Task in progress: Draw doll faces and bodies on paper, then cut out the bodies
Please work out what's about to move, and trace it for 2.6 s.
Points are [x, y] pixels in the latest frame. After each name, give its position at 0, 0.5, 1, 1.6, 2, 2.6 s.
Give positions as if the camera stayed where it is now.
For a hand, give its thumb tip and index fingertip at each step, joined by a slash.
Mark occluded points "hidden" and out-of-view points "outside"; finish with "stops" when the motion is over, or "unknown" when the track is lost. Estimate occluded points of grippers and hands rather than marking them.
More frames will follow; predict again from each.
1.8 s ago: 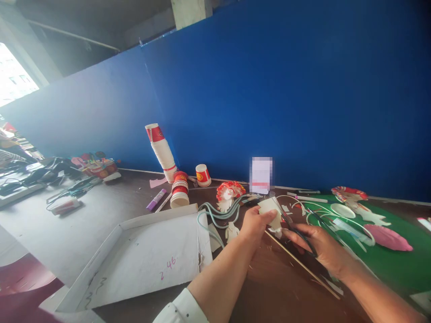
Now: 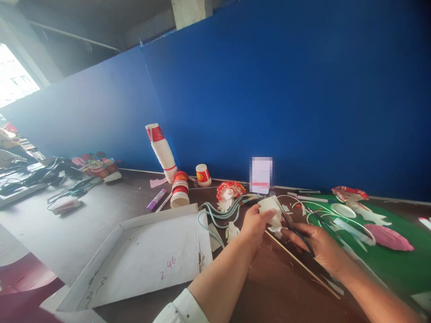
right hand: [281, 235]/[278, 233] [282, 234]/[289, 244] stops

